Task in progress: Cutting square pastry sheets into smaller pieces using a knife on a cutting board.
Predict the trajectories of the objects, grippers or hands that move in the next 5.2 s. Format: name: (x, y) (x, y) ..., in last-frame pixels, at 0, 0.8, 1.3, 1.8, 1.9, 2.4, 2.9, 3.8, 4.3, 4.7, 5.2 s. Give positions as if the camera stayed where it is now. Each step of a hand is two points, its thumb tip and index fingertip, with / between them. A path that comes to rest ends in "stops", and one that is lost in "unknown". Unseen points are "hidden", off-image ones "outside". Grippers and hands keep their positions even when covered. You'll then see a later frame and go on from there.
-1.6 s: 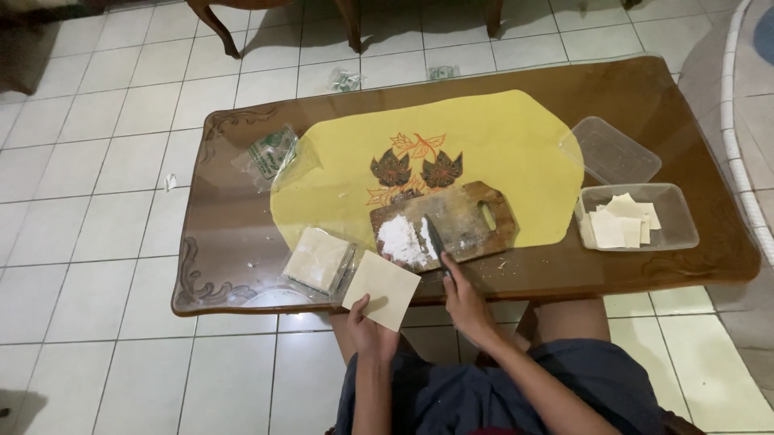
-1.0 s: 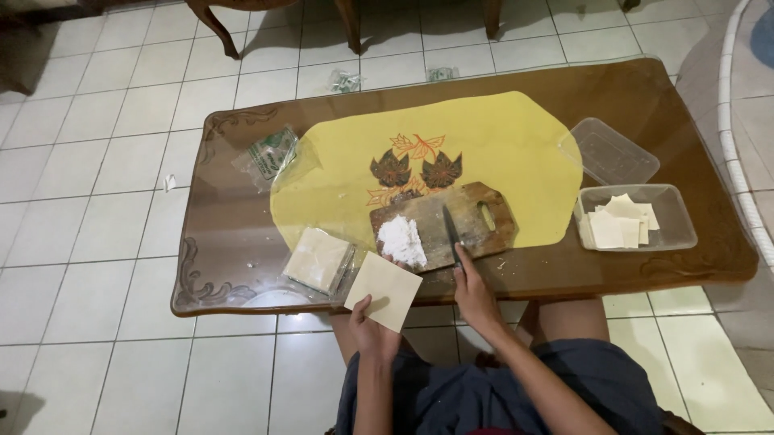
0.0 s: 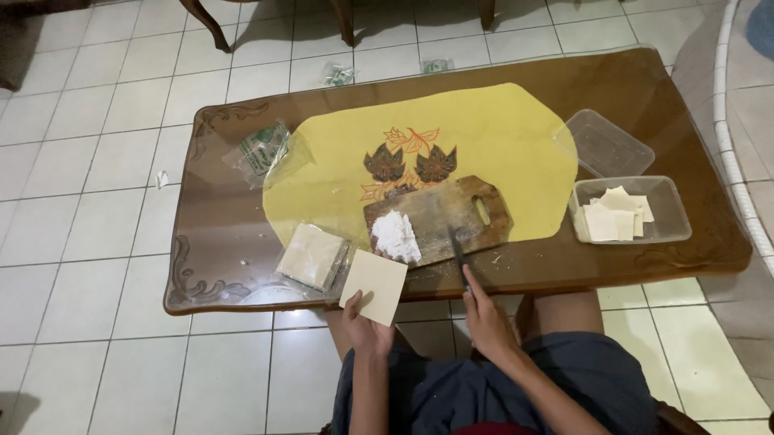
black-handled kitchen knife: (461, 261) (458, 269) (458, 262) (477, 247) (502, 246) (505, 244) (465, 233) (460, 223) (484, 208) (478, 212) (454, 228)
square pastry sheet: (374, 286) (373, 285) (372, 285) (402, 264) (417, 245) (457, 223) (454, 226) (453, 222) stops
left hand: (362, 289)/(369, 258) (361, 288)/(370, 257) (359, 288)/(367, 257) (403, 262)/(396, 260) (424, 247)/(405, 245) (438, 227)/(428, 186) (434, 251)/(437, 226) (440, 254)/(440, 235) (442, 252)/(439, 236) (442, 251)/(440, 234) (447, 245)/(445, 222)
right hand: (468, 293)/(467, 265) (467, 298)/(466, 269) (466, 296)/(465, 268) (484, 281)/(486, 253) (505, 277)/(508, 249) (511, 274)/(512, 247) (468, 258)/(464, 232) (466, 246)/(461, 218) (483, 234)/(486, 208) (481, 233)/(480, 202) (465, 268)/(459, 233)

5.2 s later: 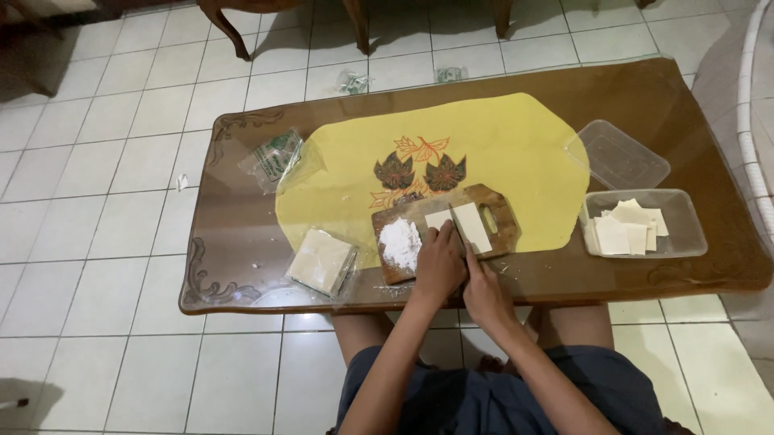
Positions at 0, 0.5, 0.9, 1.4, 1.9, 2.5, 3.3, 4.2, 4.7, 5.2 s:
right hand: (474, 280)/(468, 244) (471, 283)/(467, 244) (472, 284)/(466, 245) (473, 280)/(467, 246) (473, 277)/(467, 245) (470, 283)/(466, 245) (469, 275)/(464, 234) (474, 293)/(469, 252) (471, 299)/(469, 253) (473, 299)/(471, 255)

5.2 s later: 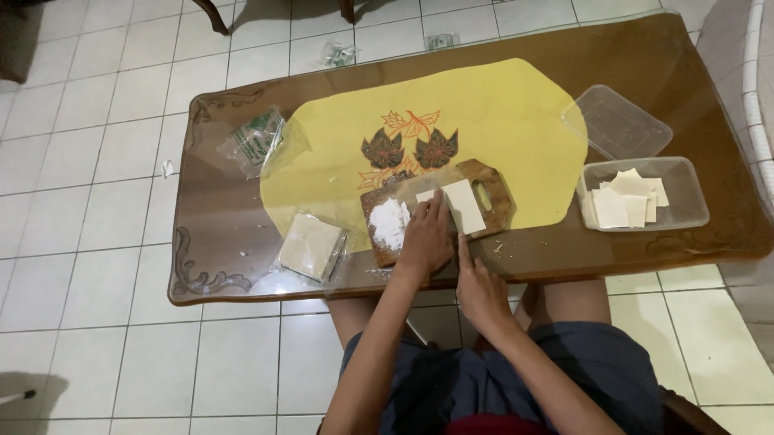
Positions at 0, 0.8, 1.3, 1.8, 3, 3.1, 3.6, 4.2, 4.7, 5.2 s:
black-handled kitchen knife: (457, 227) (456, 218) (456, 220) (457, 225) (460, 240) (464, 253) (498, 233) stops
left hand: (444, 240)/(445, 205) (444, 242)/(446, 207) (445, 241)/(446, 211) (446, 242)/(446, 209) (446, 240)/(446, 204) (444, 235)/(444, 195) (439, 213)/(432, 184) (432, 201)/(454, 194) (450, 187)/(459, 181) (458, 199)/(462, 174)
right hand: (467, 280)/(463, 235) (461, 267)/(460, 224) (462, 273)/(461, 229) (464, 277)/(462, 233) (468, 300)/(467, 250) (474, 308)/(471, 259) (507, 284)/(509, 247) stops

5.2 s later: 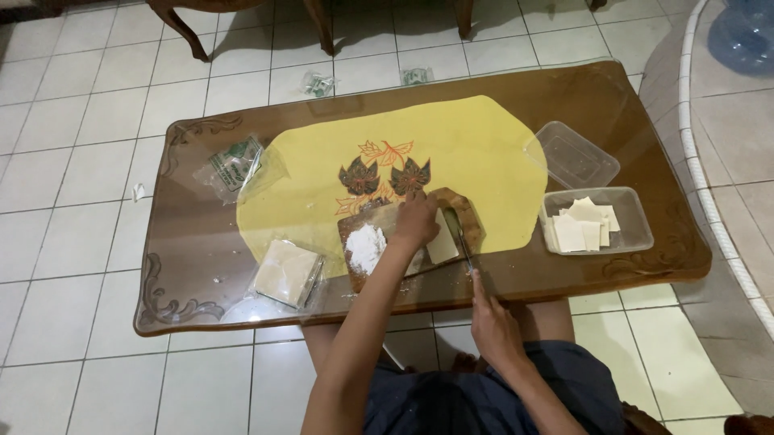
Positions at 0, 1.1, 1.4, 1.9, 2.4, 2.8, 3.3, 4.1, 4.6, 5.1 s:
black-handled kitchen knife: (469, 257) (455, 251) (452, 247) (451, 247) (451, 248) (450, 248) (443, 250) (425, 256) (427, 260) (428, 262)
square pastry sheet: (440, 238) (428, 250) (423, 247) stops
left hand: (432, 223)/(435, 200) (420, 267)/(408, 240) (417, 262)/(399, 236) (403, 270)/(391, 234) (409, 271)/(397, 239) (408, 274)/(401, 247) (417, 279)/(418, 256) (425, 285)/(425, 257) (419, 280)/(422, 264) (416, 279)/(420, 259)
right hand: (476, 307)/(477, 271) (463, 294)/(462, 261) (460, 282)/(457, 253) (458, 286)/(456, 256) (459, 286)/(456, 258) (458, 287)/(455, 258) (450, 290)/(446, 256) (439, 310)/(431, 266) (441, 316)/(434, 273) (442, 313)/(435, 273)

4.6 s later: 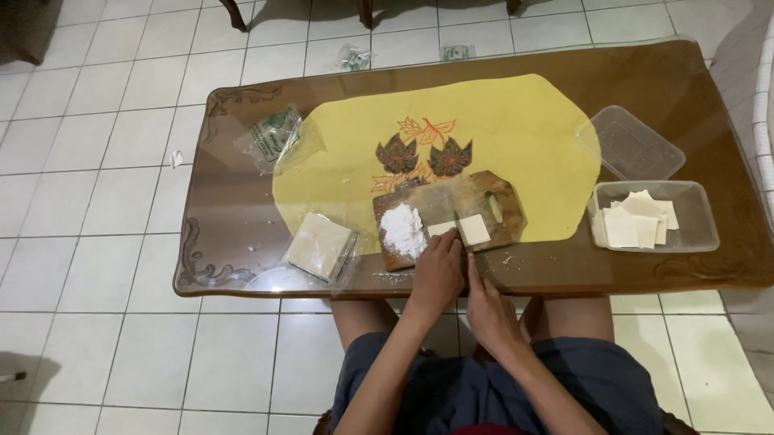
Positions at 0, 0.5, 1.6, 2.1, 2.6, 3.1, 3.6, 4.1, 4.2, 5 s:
black-handled kitchen knife: (466, 244) (467, 247) (461, 230) (462, 229) (512, 266) (506, 258) stops
square pastry sheet: (458, 232) (459, 232) (459, 232) (459, 232) (467, 233) (473, 233) (474, 234) (481, 233) stops
left hand: (455, 264)/(459, 248) (451, 263)/(457, 243) (453, 257)/(460, 243) (464, 250)/(461, 239) (437, 250)/(448, 219) (440, 254)/(448, 227) (441, 245)/(449, 222) (470, 241)/(478, 213) (478, 239)/(478, 201) (478, 244)/(477, 213)
right hand: (477, 302)/(472, 257) (478, 299)/(473, 258) (471, 280)/(465, 235) (465, 281)/(469, 235) (517, 314)/(521, 279) (514, 301)/(512, 267) (516, 298)/(515, 267) (518, 297)/(517, 268) (518, 297)/(516, 268) (515, 297)/(512, 264)

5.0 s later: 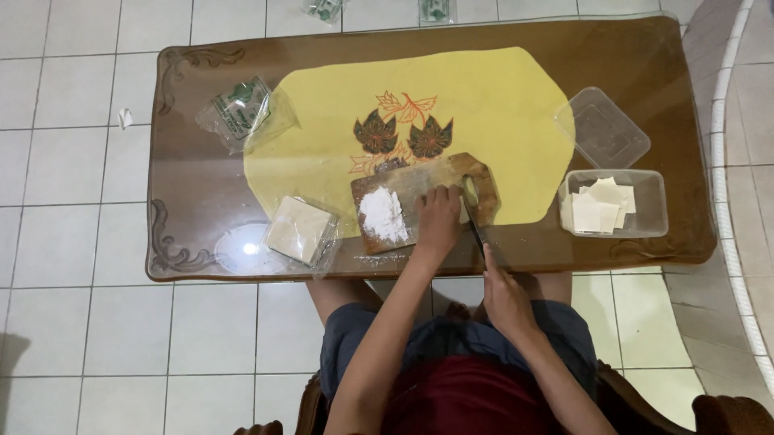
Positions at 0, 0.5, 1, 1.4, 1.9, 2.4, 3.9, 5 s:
black-handled kitchen knife: (480, 239) (486, 247) (532, 228) (710, 200) (642, 256) (470, 229) (457, 225) (457, 224)
square pastry sheet: (461, 210) (457, 228) (491, 252) (641, 201) (608, 196) stops
left hand: (455, 225)/(455, 195) (456, 224)/(459, 211) (487, 264)/(479, 239) (345, 262)/(359, 244) (321, 268)/(321, 244) (321, 257)/(312, 235) (306, 252)/(308, 247) (319, 271)/(321, 268)
right hand: (487, 279)/(486, 247) (494, 270)/(493, 250) (501, 264)/(543, 230) (644, 214)/(718, 198) (608, 274)/(650, 258) (475, 268)/(471, 234) (467, 262)/(460, 231) (468, 261)/(461, 231)

